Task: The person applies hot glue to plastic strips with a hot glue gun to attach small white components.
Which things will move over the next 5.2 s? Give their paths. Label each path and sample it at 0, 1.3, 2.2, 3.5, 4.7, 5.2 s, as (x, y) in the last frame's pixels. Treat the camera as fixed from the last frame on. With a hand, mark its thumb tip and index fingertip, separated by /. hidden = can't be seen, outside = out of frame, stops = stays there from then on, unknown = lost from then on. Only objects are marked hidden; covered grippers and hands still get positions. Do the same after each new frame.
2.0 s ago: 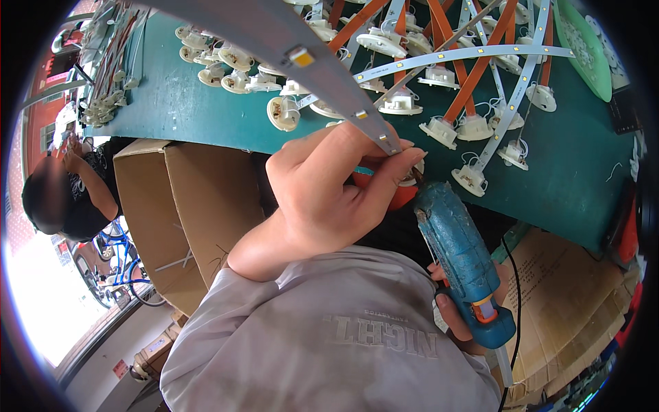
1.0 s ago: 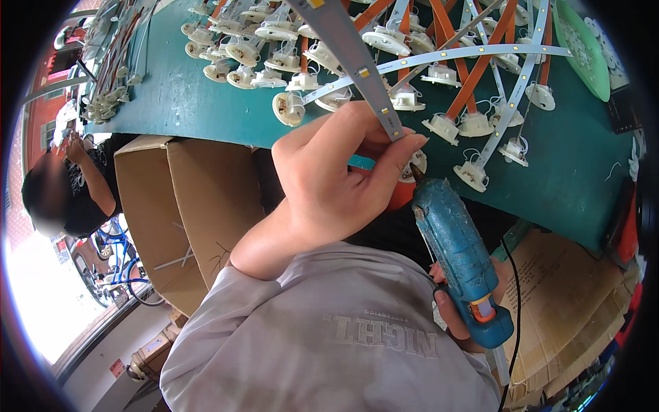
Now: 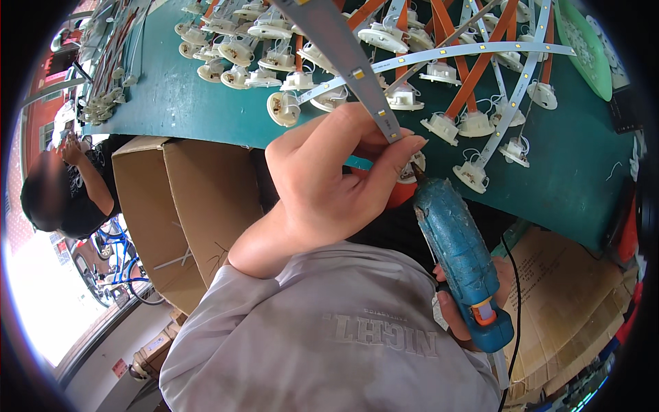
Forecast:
blue hot glue gun: (459, 255) (471, 254) (465, 261) (597, 238) (597, 167) (598, 164)
LED strip with white round base: (345, 57) (234, 247) (234, 248) (112, 58) outside outside
left hand: (403, 139)/(388, 118) (388, 171)/(399, 154) (384, 171)/(394, 156) (320, 95)/(293, 27) outside (141, 63)/(133, 67)
right hand: (441, 294)/(452, 282) (444, 294)/(461, 282) (446, 300)/(456, 292) (554, 291)/(567, 256) (586, 198)/(579, 172) (584, 197)/(579, 173)

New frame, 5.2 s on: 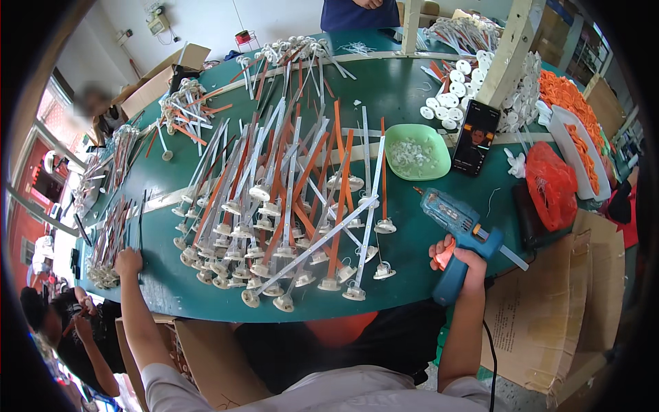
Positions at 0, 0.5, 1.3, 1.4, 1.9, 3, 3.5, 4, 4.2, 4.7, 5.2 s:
blue hot glue gun: (459, 225) (457, 224) (463, 227) (463, 229) (460, 223) (458, 230) (464, 227) (463, 223) (466, 232) (381, 344) (377, 347)
LED strip with white round base: hidden hidden (265, 319) (303, 222) (275, 225) (308, 211) (204, 331) (192, 332) (194, 315) (243, 354) (283, 344)
left hand: (141, 250)/(134, 251) (125, 237)/(124, 239) (238, 304)/(252, 293) (338, 334)/(334, 298) (341, 342)/(321, 292) (350, 323)/(339, 283) (287, 335)/(310, 313) (287, 309)/(295, 308) (296, 311)/(295, 309) (293, 314)/(291, 307) (300, 319)/(298, 312)
right hand: (461, 254)/(450, 243) (458, 254)/(449, 243) (461, 251)/(451, 242) (461, 252)/(451, 242) (462, 250)/(450, 239) (454, 252)/(447, 242) (467, 245)/(455, 236) (463, 242)/(452, 235) (464, 254)/(454, 242) (383, 376)/(377, 359) (373, 379)/(376, 369)

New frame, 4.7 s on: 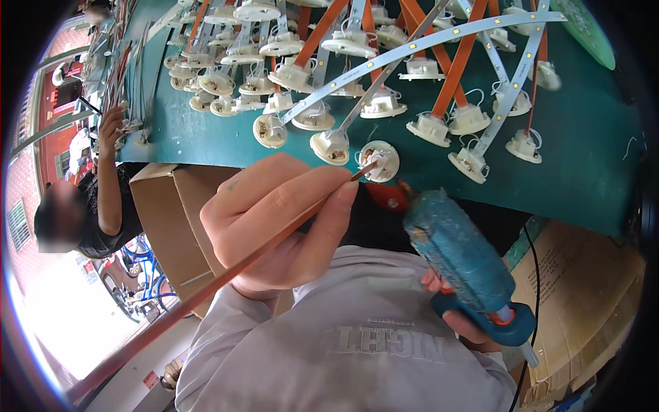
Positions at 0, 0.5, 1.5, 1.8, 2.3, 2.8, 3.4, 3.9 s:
blue hot glue gun: (465, 260) (453, 254) (453, 253) (448, 258) (455, 267) (460, 257) (455, 246) (455, 250)
LED strip with white round base: (232, 273) (311, 262) (306, 270) (298, 275) (278, 285) (278, 294) (289, 289) (291, 288)
left hand: (343, 180)/(342, 168) (358, 196)/(356, 182) (356, 196)/(352, 182) (350, 193)/(348, 182) (355, 212)/(355, 193) (344, 216)/(350, 193) (343, 220)/(353, 194) (345, 215)/(354, 190)
right hand: (448, 310)/(453, 284) (431, 304)/(441, 290) (429, 306)/(439, 283) (432, 305)/(431, 277) (444, 298)/(457, 283) (445, 296)/(459, 277) (434, 296)/(453, 283) (436, 298)/(452, 273)

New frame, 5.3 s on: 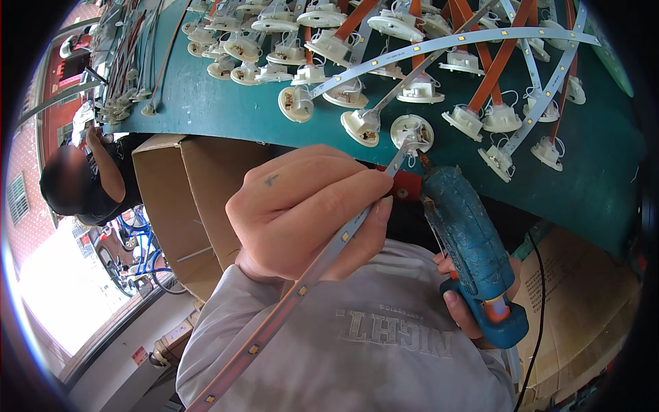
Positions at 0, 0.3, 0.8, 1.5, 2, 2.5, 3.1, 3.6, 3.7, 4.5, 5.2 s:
blue hot glue gun: (470, 245) (465, 243) (474, 244) (492, 258) (558, 335) (514, 392) (436, 382) (443, 357) (446, 351) (583, 301) (623, 177)
LED strip with white round base: (309, 278) (307, 277) (283, 271) (274, 270) (244, 308) (215, 333) (222, 356) (223, 350) (224, 349) (163, 288) hidden
left hand: (380, 201)/(387, 170) (383, 202)/(381, 169) (374, 188)/(372, 164) (356, 199)/(371, 182) (293, 263)/(284, 276) (235, 312)/(220, 332) (240, 344)/(232, 355) (246, 332)/(235, 350) (250, 328)/(235, 349) (225, 215)/(200, 231) unknown
right hand: (443, 296)/(458, 284) (438, 287)/(455, 274) (443, 289)/(461, 276) (463, 307)/(472, 281) (481, 372)/(510, 338) (455, 405)/(483, 381) (404, 389)/(401, 393) (407, 370)/(395, 379) (405, 372)/(395, 376) (511, 354)/(533, 310) (616, 198)/(608, 168)

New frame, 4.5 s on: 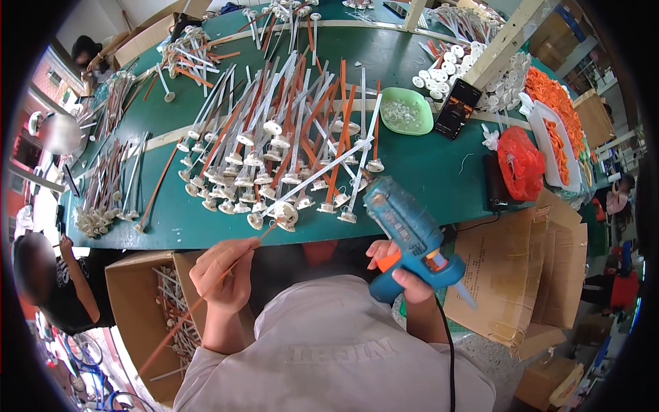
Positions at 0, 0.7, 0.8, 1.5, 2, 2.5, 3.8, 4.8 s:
blue hot glue gun: (410, 232) (443, 178) (446, 178) (444, 176) (444, 176) (442, 171) (440, 174) (434, 170)
LED strip with white round base: (211, 290) (315, 79) (322, 84) (318, 95) (317, 98) hidden hidden hidden
left hand: (249, 248)/(248, 243) (314, 95)/(309, 86) (319, 100)/(317, 92) (324, 111)/(313, 103) (319, 117)/(309, 106) (298, 292)/(307, 278) (338, 250)/(339, 244) (332, 261)/(331, 249)
right hand: (398, 277)/(389, 253) (443, 192)/(432, 183) (447, 191)/(435, 183) (446, 189)/(434, 182) (447, 190)/(435, 182) (446, 188)/(434, 181) (446, 192)/(432, 185) (442, 188)/(427, 182)

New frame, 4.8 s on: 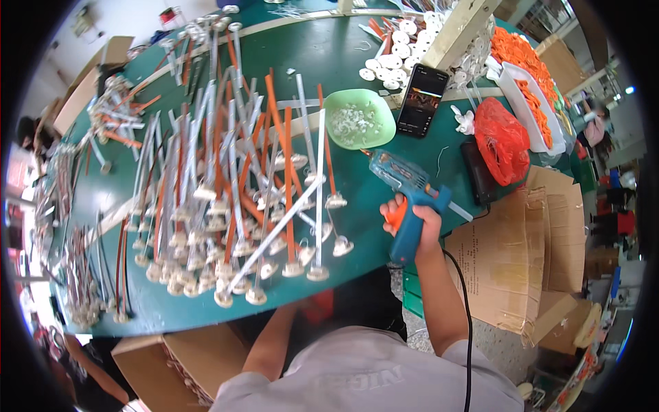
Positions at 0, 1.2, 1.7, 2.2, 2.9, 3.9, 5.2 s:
blue hot glue gun: (408, 185) (406, 182) (406, 183) (406, 179) (405, 179) (409, 178) (395, 185)
left hand: (320, 285)/(316, 272) (283, 292)/(258, 279) (262, 281)/(247, 271) (251, 265)/(240, 252) (288, 260)/(276, 244) (283, 255)/(275, 245) (420, 365)/(422, 359)
right hand: (421, 208)/(402, 201) (412, 192)/(398, 189) (413, 197)/(400, 193) (413, 197)/(400, 192) (410, 189)/(397, 188) (410, 188)/(399, 186) (400, 202)/(387, 198)

